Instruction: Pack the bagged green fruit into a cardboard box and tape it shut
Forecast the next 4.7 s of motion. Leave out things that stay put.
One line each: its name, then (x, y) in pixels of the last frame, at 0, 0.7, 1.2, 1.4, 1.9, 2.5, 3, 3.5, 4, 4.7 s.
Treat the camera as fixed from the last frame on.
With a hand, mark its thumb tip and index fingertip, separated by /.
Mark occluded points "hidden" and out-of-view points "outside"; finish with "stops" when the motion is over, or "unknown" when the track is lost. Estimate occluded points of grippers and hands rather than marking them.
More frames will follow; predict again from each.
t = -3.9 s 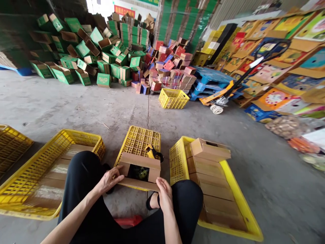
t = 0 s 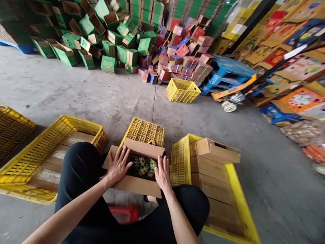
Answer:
bagged green fruit: hidden hidden hidden hidden hidden (133, 164) (146, 162) hidden hidden hidden
left hand: (131, 162)/(130, 149) (125, 157)/(123, 145) (124, 157)/(124, 146) (124, 157)/(123, 146) (124, 157)/(123, 147) stops
right hand: (159, 167)/(160, 156) (138, 165)/(136, 161) (135, 168)/(136, 158) (144, 170)/(143, 162) (139, 167)/(143, 159) (138, 166)/(137, 158) (150, 168)/(149, 166) (135, 171)/(139, 158) (146, 168)/(142, 163) (130, 172)/(126, 169)

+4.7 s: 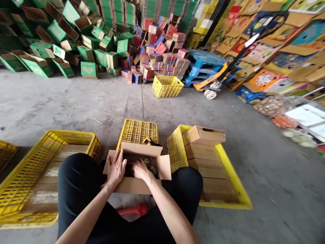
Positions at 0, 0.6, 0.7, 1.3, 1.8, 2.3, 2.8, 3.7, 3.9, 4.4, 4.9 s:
bagged green fruit: hidden hidden hidden (147, 168) (154, 161) (151, 160) (147, 159) (146, 163) (145, 163) (144, 163) (147, 160)
left hand: (125, 160)/(122, 149) (125, 161)/(123, 149) (125, 161)/(123, 150) (127, 161)/(124, 149) (126, 157)/(124, 146) (141, 164)/(141, 155) (143, 160)/(143, 157) (137, 158)/(140, 163) (136, 158)/(138, 164) (134, 158)/(138, 162) (137, 159)/(138, 158)
right hand: (131, 171)/(127, 169) (135, 169)/(134, 159) (132, 168)/(133, 161) (149, 173)/(149, 163) (154, 161)/(153, 154) (153, 160)/(153, 155) (152, 156)/(151, 156) (157, 159)/(154, 155) (156, 161)/(152, 155) (154, 161)/(150, 159) (156, 158)/(155, 160)

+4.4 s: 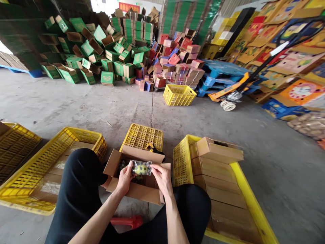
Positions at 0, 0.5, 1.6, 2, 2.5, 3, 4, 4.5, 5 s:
bagged green fruit: (142, 169) (144, 166) (149, 168) (148, 168) (146, 170) (149, 171) (148, 170) (146, 173) (144, 170)
left hand: (132, 162)/(136, 167) (134, 163)/(137, 163) (140, 169)/(141, 165) (138, 166)/(139, 166) (138, 165)/(138, 167) (143, 172)/(142, 170) (140, 168)/(142, 167) (141, 168)/(141, 171) (135, 163)/(141, 167)
right hand: (152, 168)/(149, 166) (154, 165)/(154, 167) (157, 165)/(157, 166) (158, 165)/(157, 167) (157, 165)/(156, 162) (158, 166)/(158, 164) (154, 167)/(152, 168) (152, 168)/(151, 170) (148, 173)/(147, 165)

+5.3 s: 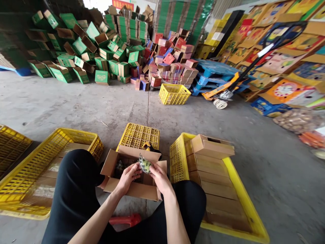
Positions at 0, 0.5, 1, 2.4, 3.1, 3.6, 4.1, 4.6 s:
bagged green fruit: (145, 165) (150, 164) (153, 164) hidden hidden hidden hidden hidden
bagged green fruit: hidden hidden hidden (136, 164) (145, 168) (145, 167) (145, 164) (143, 163)
right hand: (150, 165)/(146, 160) (156, 161)/(150, 160) (156, 164)/(153, 160) (151, 168)/(148, 164) (150, 160)/(150, 163) (151, 161)/(152, 160) (154, 160)/(155, 159) (151, 163)/(150, 161)

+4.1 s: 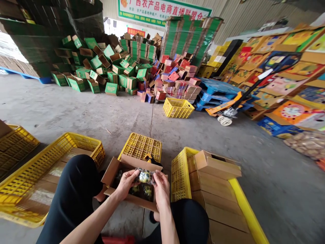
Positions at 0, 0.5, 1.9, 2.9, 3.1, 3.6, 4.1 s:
left hand: (139, 170)/(141, 174) (133, 164)/(138, 171) (140, 174)/(142, 170) (142, 174)/(144, 170) (144, 174)/(145, 172) (142, 173)/(144, 174) (140, 172)/(140, 170)

